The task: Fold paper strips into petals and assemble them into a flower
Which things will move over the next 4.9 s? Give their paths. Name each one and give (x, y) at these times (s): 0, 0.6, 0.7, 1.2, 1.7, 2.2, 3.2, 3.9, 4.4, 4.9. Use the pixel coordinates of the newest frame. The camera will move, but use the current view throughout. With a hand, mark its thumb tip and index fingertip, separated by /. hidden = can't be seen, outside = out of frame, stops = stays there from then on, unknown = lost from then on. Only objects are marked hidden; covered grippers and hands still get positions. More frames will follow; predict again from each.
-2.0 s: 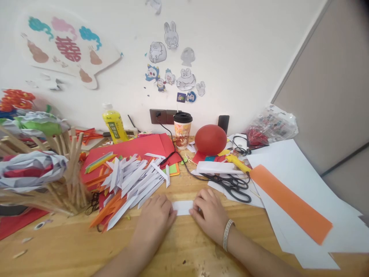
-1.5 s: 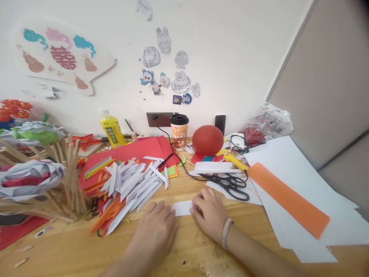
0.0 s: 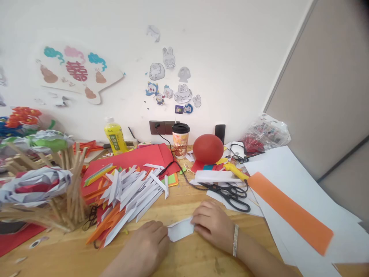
white paper strip: (180, 229) (182, 224) (182, 224) (182, 221) (182, 221) (185, 218) (182, 222) (182, 224) (182, 225) (185, 231)
left hand: (168, 235)/(165, 250) (171, 230)/(168, 241) (171, 229)/(169, 241) (170, 222)/(170, 233) (168, 222)/(170, 231) (174, 226)/(181, 222) unknown
right hand: (194, 223)/(191, 224) (193, 220)/(190, 220) (193, 220)/(193, 225) (193, 220)/(195, 223) (194, 221)/(195, 223) (195, 217)/(197, 217) (189, 223)/(187, 225) (192, 220)/(195, 223) (189, 224)/(189, 223) (183, 231)/(186, 235)

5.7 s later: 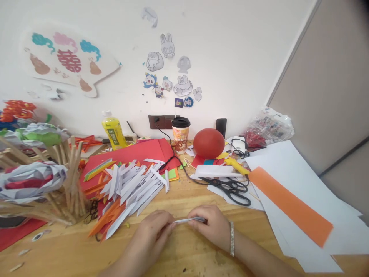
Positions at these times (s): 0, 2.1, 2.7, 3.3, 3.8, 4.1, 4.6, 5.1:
white paper strip: (186, 220) (214, 149) hidden hidden hidden hidden hidden hidden
left hand: (174, 222)/(172, 234) (143, 202)/(144, 214) (143, 196)/(139, 182) (143, 192)/(139, 180) unknown
right hand: (189, 221)/(187, 225) (216, 164)/(214, 159) (182, 198)/(174, 198) (215, 182)/(211, 180) (219, 183)/(214, 180) (219, 182)/(213, 178) (204, 199)/(196, 193) (178, 204)/(170, 195)

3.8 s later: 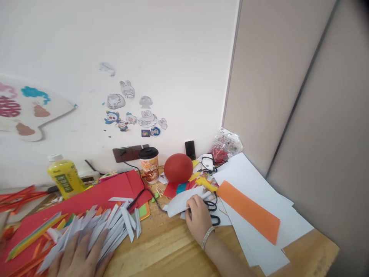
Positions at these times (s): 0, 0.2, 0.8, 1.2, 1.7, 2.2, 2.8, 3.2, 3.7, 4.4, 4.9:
folded white paper petal: hidden hidden hidden (129, 231) (127, 232) (143, 236) hidden hidden hidden hidden hidden
bunch of folded white paper petals: hidden hidden hidden hidden (107, 261) (79, 245) (61, 248) (63, 249) (52, 259) (42, 263) (49, 262)
right hand: (192, 209)/(187, 208) (192, 209)/(186, 206) (177, 234)/(168, 229) (150, 249)/(140, 241) (121, 239)/(129, 239) (140, 220)/(143, 220) (116, 224)/(114, 226) (109, 229)/(111, 218) unknown

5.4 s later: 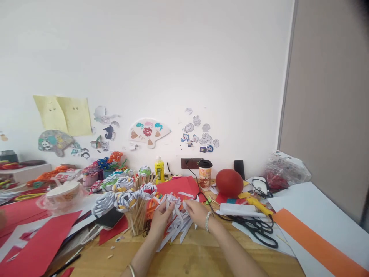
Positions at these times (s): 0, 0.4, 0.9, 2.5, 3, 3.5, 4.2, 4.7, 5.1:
bunch of folded white paper petals: (169, 203) (169, 204) (173, 210) hidden hidden hidden (177, 213) (182, 215) (185, 218)
folded orange paper petal: hidden hidden hidden hidden hidden (161, 193) (187, 216) (188, 203) (190, 192)
left hand: (174, 203)/(171, 211) (173, 202)/(173, 207) (173, 203)/(179, 203) unknown
right hand: (187, 207)/(182, 207) (179, 214)/(181, 218) (177, 214)/(176, 216) (159, 214)/(154, 214) (156, 214)/(154, 215) (166, 194)/(162, 195) (193, 223)/(186, 221) (196, 223)/(189, 216) (194, 198)/(190, 191)

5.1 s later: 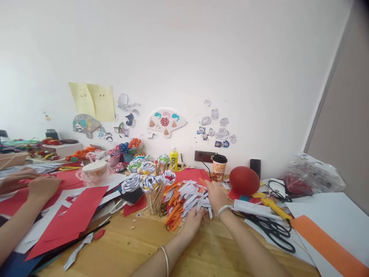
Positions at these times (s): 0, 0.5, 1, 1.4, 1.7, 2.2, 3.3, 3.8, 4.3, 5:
bunch of folded white paper petals: (199, 206) (200, 207) (200, 207) (201, 208) (200, 209) (203, 213) (201, 212) (182, 231) (189, 221) (198, 209)
folded orange paper petal: hidden hidden (191, 189) (209, 202) (209, 205) (211, 212) (209, 206) hidden hidden hidden
folded orange paper petal: hidden hidden hidden hidden hidden hidden hidden hidden (175, 191) (205, 200)

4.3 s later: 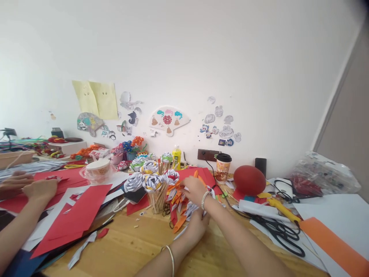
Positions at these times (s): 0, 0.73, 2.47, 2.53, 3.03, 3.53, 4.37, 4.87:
bunch of folded white paper petals: (192, 222) (201, 209) hidden (185, 231) (196, 219) (206, 208) hidden hidden
folded orange paper petal: (178, 190) (209, 200) hidden hidden hidden hidden hidden hidden
folded orange paper petal: hidden hidden hidden hidden (175, 199) (221, 191) hidden hidden
right hand: (181, 189)/(180, 189) (208, 202)/(207, 201) (185, 212)/(180, 213) (185, 212)/(183, 212) (183, 206)/(181, 207) (226, 193)/(227, 191) (176, 204)/(174, 200) (178, 201)/(178, 203)

